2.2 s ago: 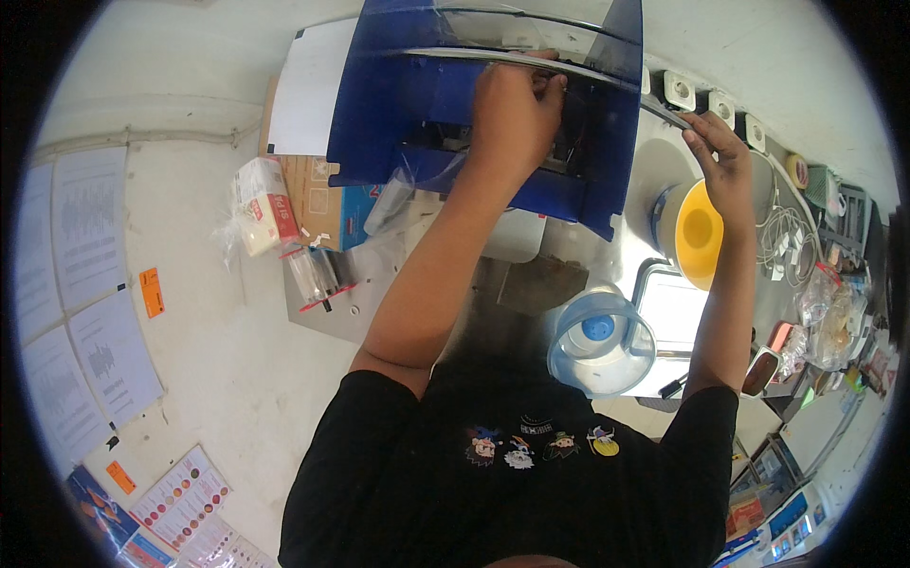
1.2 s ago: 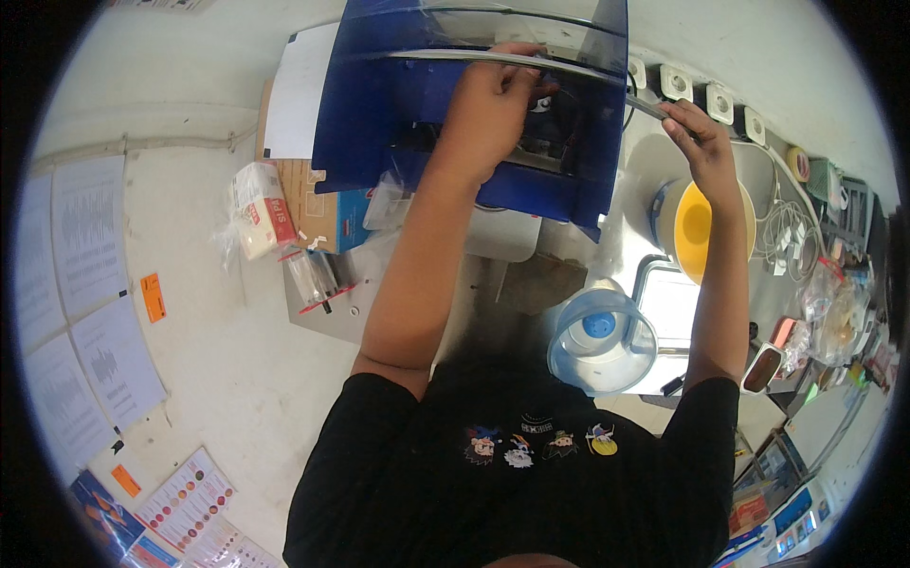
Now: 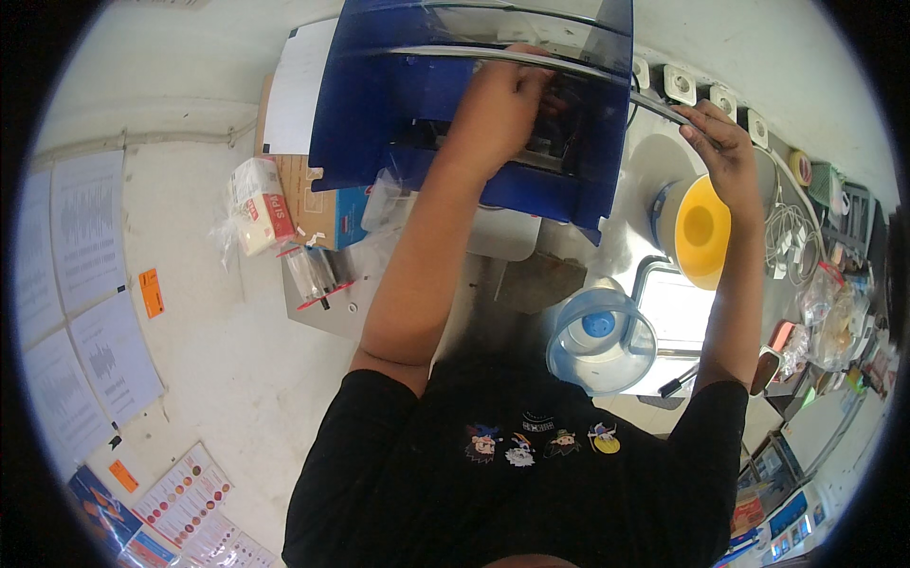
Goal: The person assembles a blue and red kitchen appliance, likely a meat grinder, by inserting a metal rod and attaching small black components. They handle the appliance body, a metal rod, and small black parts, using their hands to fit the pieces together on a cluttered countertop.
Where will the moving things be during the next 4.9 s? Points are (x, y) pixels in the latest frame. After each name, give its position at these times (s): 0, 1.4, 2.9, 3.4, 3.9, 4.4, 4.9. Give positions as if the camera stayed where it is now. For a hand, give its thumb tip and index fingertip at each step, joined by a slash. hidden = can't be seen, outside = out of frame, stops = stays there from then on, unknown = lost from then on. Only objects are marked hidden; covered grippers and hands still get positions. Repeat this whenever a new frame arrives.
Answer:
long metal rod: (654, 105) (628, 455) (548, 516) (604, 511) (605, 510) (640, 533) (627, 499)
large black round cap: hidden (467, 459) (414, 468) (424, 472) (440, 476) (450, 498) (457, 468)
small black knob: hidden (497, 458) (443, 494) (470, 483) (472, 485) (493, 493) (498, 472)
left hand: (549, 76)/(555, 60) (463, 467)/(440, 439) (428, 480)/(444, 448) (407, 481)/(413, 449) (444, 485)/(424, 467) (458, 496)/(425, 498) (450, 478)/(443, 455)
right hand: (682, 131)/(673, 111) (511, 474)/(544, 464) (452, 499)/(496, 505) (479, 493)/(535, 495) (484, 495)/(539, 497) (500, 505)/(558, 506) (502, 483)/(557, 482)

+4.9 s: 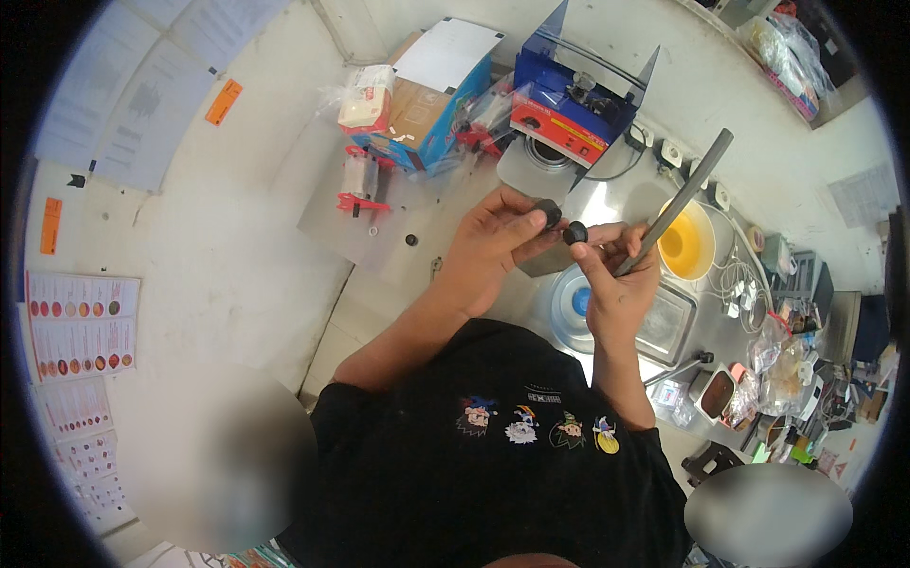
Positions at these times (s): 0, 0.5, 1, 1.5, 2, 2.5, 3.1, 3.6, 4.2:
long metal rod: (678, 203) (678, 204) (590, 232) (499, 251) (502, 238) (489, 224) (504, 239) (520, 250) (571, 248)
large black round cap: (547, 214) (557, 224) (450, 236) (409, 242) (421, 242) (484, 260) hidden hidden (518, 278)
small black knob: (574, 233) (574, 232) (546, 274) (505, 281) hidden hidden hidden hidden hidden
left hand: (541, 220)/(535, 208) (558, 240)/(551, 209) (449, 244)/(453, 249) (421, 240)/(407, 237) (413, 242)/(424, 239) (476, 260)/(484, 266) (463, 244)/(455, 238) (439, 238)/(430, 223) (536, 282)/(536, 274)
right hand: (576, 248)/(620, 244) (570, 248)/(616, 250) (557, 279)/(571, 278) (513, 277)/(517, 271) (511, 269)/(518, 266) (482, 267)/(490, 252) (514, 269)/(520, 264) (518, 286)/(529, 278) (547, 290)/(554, 280)

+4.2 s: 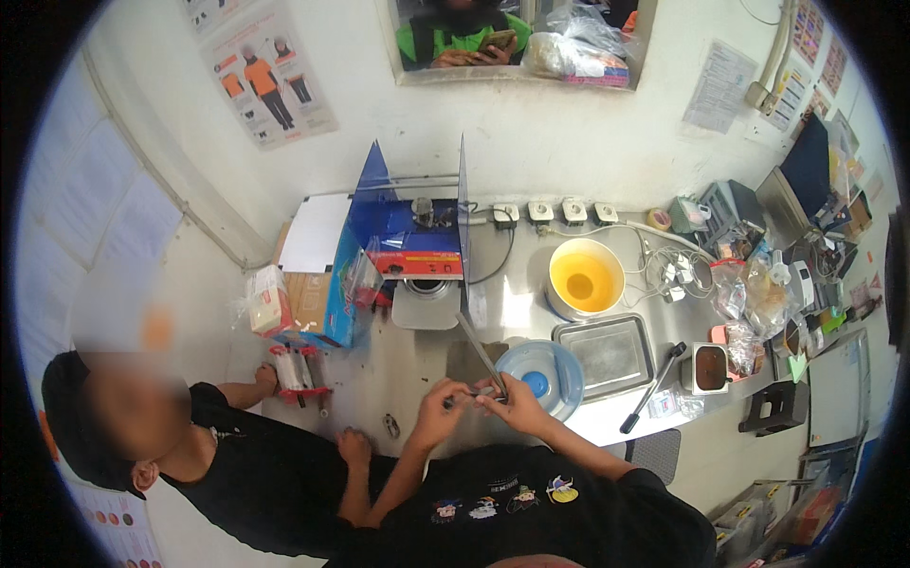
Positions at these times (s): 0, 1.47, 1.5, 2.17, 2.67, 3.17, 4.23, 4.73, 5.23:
long metal rod: (482, 354) (603, 320) (606, 319) (583, 315) (523, 379) (537, 389) (469, 310) (441, 213) (543, 215)
large black round cap: (451, 402) (523, 377) (525, 378) (506, 364) (473, 345) (485, 363) (388, 310) (366, 199) (358, 212)
left hand: (468, 398)/(465, 391) (511, 394)/(510, 365) (513, 396)/(513, 367) (490, 365)/(494, 345) (472, 357)/(458, 328) (480, 378)/(471, 351) (410, 323)/(391, 287) (382, 208)/(380, 194) (379, 232)/(369, 217)
right hand: (481, 398)/(483, 387) (521, 387)/(562, 372) (523, 387)/(564, 372) (571, 367)/(559, 387) (563, 416)/(569, 432) (565, 418)/(572, 417) (507, 316)/(503, 301) (478, 221)/(474, 205) (569, 220)/(572, 222)

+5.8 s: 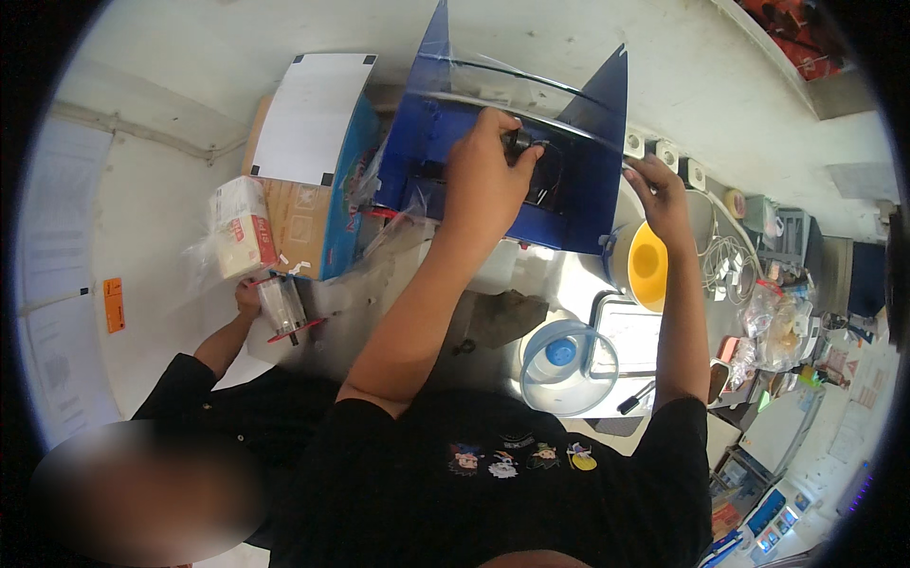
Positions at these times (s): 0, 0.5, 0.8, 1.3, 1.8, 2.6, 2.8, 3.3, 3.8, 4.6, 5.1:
long metal rod: (626, 166) (576, 135) (572, 141) (581, 138) (591, 146) hidden hidden hidden hidden hidden hidden
large black round cap: (518, 143) (503, 124) hidden hidden hidden (476, 89) (476, 89) hidden hidden hidden hidden
left hand: (533, 150)/(515, 127) (514, 131)/(502, 106) (507, 128)/(497, 100) (498, 122)/(491, 101) (497, 125)/(480, 99) (504, 201)/(509, 187) (539, 151)/(536, 136) (532, 110)/(541, 119) (522, 102)/(533, 110) (543, 264)/(546, 217) (466, 357)/(500, 325)
right hand: (626, 172)/(625, 161) (592, 155)/(590, 143) (589, 154)/(588, 141) (591, 154)/(592, 134) (581, 151)/(582, 134) (590, 167)/(597, 127) (591, 159)/(596, 123) (636, 136)/(634, 119) (495, 86)/(495, 83) (474, 112)/(486, 94) (466, 108)/(480, 97)

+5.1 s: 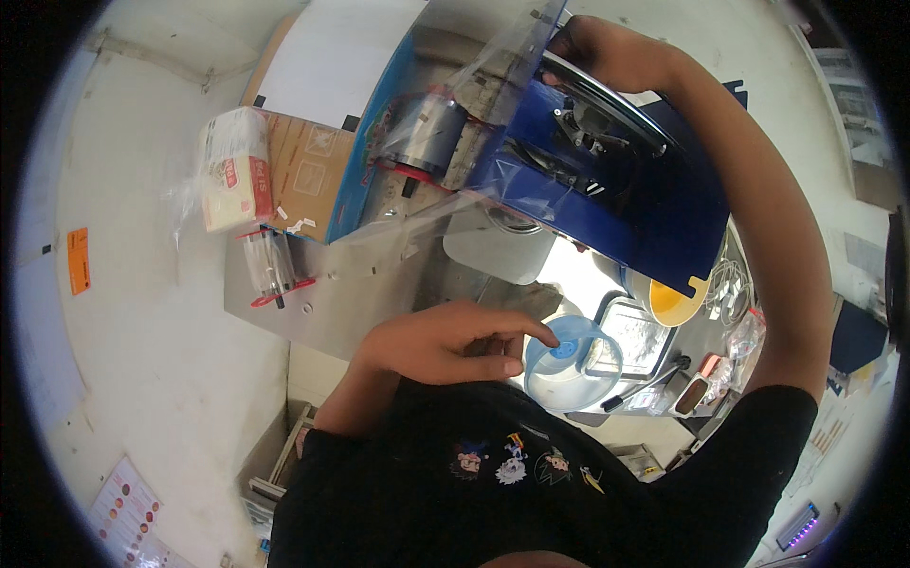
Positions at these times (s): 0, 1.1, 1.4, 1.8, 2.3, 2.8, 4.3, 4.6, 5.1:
long metal rod: hidden hidden hidden hidden (598, 47) (610, 69) (504, 400) stops
large black round cap: hidden hidden hidden hidden hidden (576, 11) (366, 277) (364, 291) (364, 291)
left hand: (517, 372)/(554, 337) (391, 303)/(389, 309) (408, 309)/(411, 306) (419, 333)/(422, 323) (417, 317)/(418, 306) (475, 228)/(486, 206) (367, 284)/(359, 263) (453, 325)/(457, 302) (471, 323)/(477, 306)
right hand: (547, 80)/(559, 71) (675, 366)/(676, 345) (667, 372)/(662, 353) (651, 70)/(643, 62) (633, 137)/(637, 122) (640, 114)/(636, 107) (522, 418)/(525, 412) (510, 413)/(512, 407) (502, 423)/(502, 417)

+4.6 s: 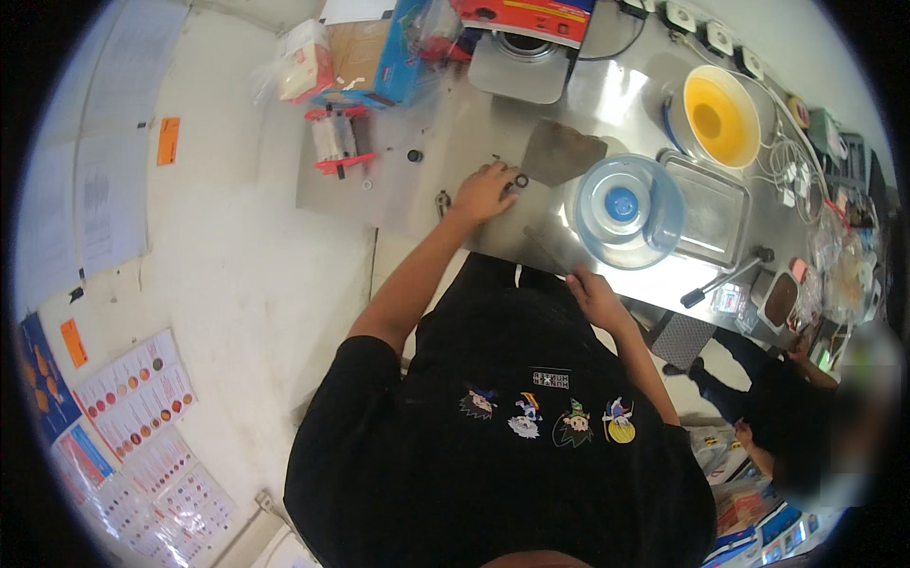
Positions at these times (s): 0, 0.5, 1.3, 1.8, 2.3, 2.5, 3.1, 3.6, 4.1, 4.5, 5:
long metal rod: (557, 258) (551, 250) (497, 220) (501, 205) (451, 220) (451, 213) (503, 241) (501, 259) (493, 248) (491, 246) (486, 234)
small black ring: (522, 180) (516, 164) (353, 195) (376, 192) (374, 180) (376, 184) (416, 187) stops
small metal bracket: (442, 203) (442, 203) (442, 203) (442, 203) (442, 203) (442, 203) (442, 203) (457, 208) (469, 189) (457, 191) (457, 191)
left hand: (506, 192)/(507, 170) (515, 172)/(522, 159) (350, 189)/(359, 190) (382, 197)/(375, 178) (371, 184)/(379, 184) (380, 189)/(383, 185) (413, 196)/(418, 182) (452, 209)/(469, 201) (465, 199)/(472, 182) (438, 196)/(445, 176) (390, 191)/(394, 177)
right hand: (569, 281)/(573, 279) (556, 280)/(558, 279) (499, 247)/(506, 245) (499, 229)/(505, 230) (460, 252)/(467, 254) (459, 247)/(465, 249) (501, 266)/(504, 268) (497, 286)/(501, 287) (491, 280)/(499, 279) (490, 271)/(497, 272) (487, 260)/(495, 260)

